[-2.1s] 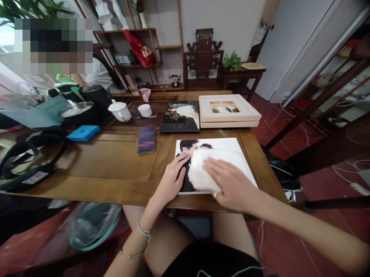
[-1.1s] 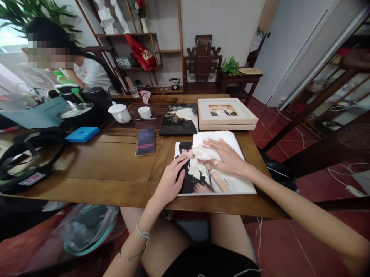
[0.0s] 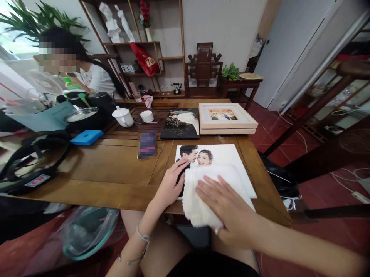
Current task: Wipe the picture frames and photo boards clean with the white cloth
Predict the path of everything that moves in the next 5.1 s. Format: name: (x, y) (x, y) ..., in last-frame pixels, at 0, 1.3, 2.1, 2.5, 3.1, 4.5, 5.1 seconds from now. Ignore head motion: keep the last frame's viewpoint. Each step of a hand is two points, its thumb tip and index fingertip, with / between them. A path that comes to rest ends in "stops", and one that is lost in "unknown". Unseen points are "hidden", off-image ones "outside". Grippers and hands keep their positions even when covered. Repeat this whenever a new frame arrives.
white cloth: (214, 195) (228, 146) (228, 144) (228, 192) (227, 146) (213, 180) (217, 156)
right hand: (215, 221)/(194, 190) (222, 157)/(215, 145) (221, 153)/(216, 142) (236, 213)/(210, 187) (223, 156)/(216, 145) (209, 207)/(197, 177) (204, 163)/(202, 157)

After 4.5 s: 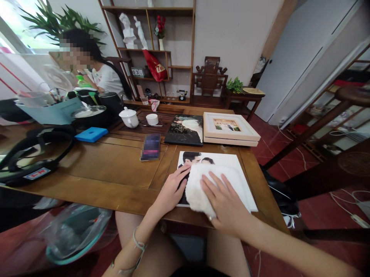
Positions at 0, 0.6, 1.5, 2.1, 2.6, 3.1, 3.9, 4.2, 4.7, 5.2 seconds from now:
white cloth: (215, 189) (220, 165) (197, 198) (216, 192) (204, 194) (270, 173) (255, 213) (312, 201) (265, 204) (260, 199)
white wedding photo board with yellow stand: (212, 179) (212, 179) (212, 179) (213, 181) (202, 187) (232, 164) (218, 167) (209, 172) (207, 175) (208, 176)
left hand: (186, 179)/(195, 169) (188, 185)/(194, 176) (170, 172)/(171, 166) (183, 169)/(173, 158) (167, 164)/(162, 157) (197, 178)/(192, 168) (178, 165)/(183, 165) (177, 162)/(180, 164) (184, 158)/(185, 162) (187, 160)/(183, 162)
right hand: (209, 217)/(199, 185) (207, 172)/(205, 165) (204, 221)/(184, 205) (221, 215)/(210, 196) (211, 214)/(199, 192) (239, 186)/(253, 174) (266, 185)/(249, 180) (334, 195)/(313, 190) (288, 193)/(265, 192) (280, 188)/(262, 190)

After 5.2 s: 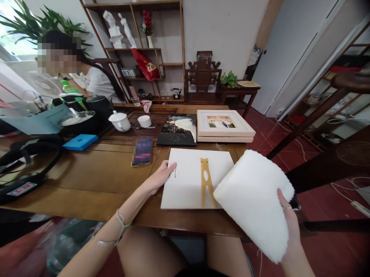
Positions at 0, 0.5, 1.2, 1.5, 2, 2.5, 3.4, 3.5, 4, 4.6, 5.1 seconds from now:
white cloth: (256, 200) (250, 200) (245, 200) (250, 184) (267, 157) (235, 164) (233, 201) (232, 200) (227, 179) (223, 159) (211, 182)
left hand: (179, 163)/(176, 165) (180, 174)/(174, 164) (182, 179)/(178, 166) (184, 171)/(186, 161) (189, 176)/(188, 160) (183, 175)/(187, 162) (180, 172)/(186, 160) stops
right hand: (276, 187)/(257, 190) (266, 188)/(251, 184) (254, 187)/(246, 184) (258, 176)/(255, 172) (258, 165)/(272, 157) (241, 179)/(239, 166) (237, 219)/(213, 197) (236, 221)/(212, 197) (227, 199)/(210, 174) (221, 177)/(209, 157) (218, 203)/(196, 179)

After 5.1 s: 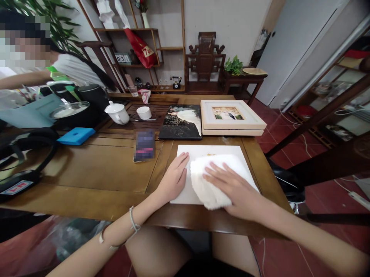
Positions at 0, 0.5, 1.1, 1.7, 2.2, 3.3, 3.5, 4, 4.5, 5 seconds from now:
white cloth: (220, 179) (213, 193) (207, 212) (195, 150) (236, 149) (228, 191) (225, 181) (220, 178) (222, 150) (223, 155)
right hand: (228, 201)/(204, 176) (200, 207)/(193, 182) (191, 225)/(185, 198) (189, 155)/(186, 153) (233, 162)/(223, 147) (238, 212)/(210, 189) (233, 201)/(214, 177) (225, 195)/(211, 173) (221, 160)/(211, 146) (223, 170)/(212, 149)

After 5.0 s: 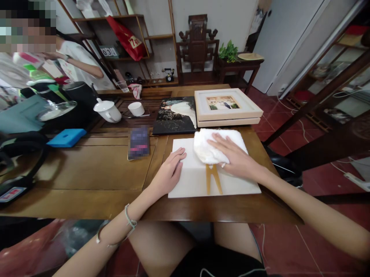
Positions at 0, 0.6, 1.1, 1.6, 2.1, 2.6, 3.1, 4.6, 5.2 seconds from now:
white cloth: (219, 146) (227, 161) (222, 189) (214, 158) (208, 172) (206, 156) (205, 144) (238, 176) (244, 202)
right hand: (220, 161)/(207, 141) (233, 174)/(219, 157) (230, 212)/(203, 177) (209, 184)/(198, 157) (197, 194)/(192, 164) (198, 156)/(197, 149) (197, 144)/(199, 145) (266, 190)/(224, 176) (248, 221)/(220, 185)

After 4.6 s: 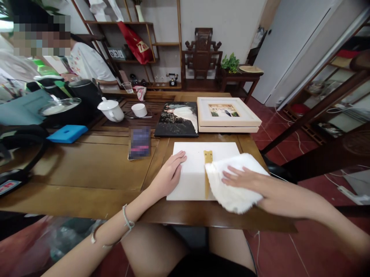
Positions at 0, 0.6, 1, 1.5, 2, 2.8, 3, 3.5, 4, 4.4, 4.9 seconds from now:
white cloth: (236, 182) (241, 208) (223, 150) (215, 206) (214, 150) (202, 203) (203, 201) (194, 150) (228, 149) (248, 198) (234, 166)
right hand: (262, 198)/(223, 181) (244, 227)/(218, 190) (215, 163)/(208, 146) (211, 234)/(193, 194) (203, 163)/(199, 147) (190, 218)/(185, 189) (199, 213)/(192, 194) (181, 143)/(191, 150) (217, 143)/(217, 145) (244, 198)/(224, 181) (242, 187)/(219, 165)

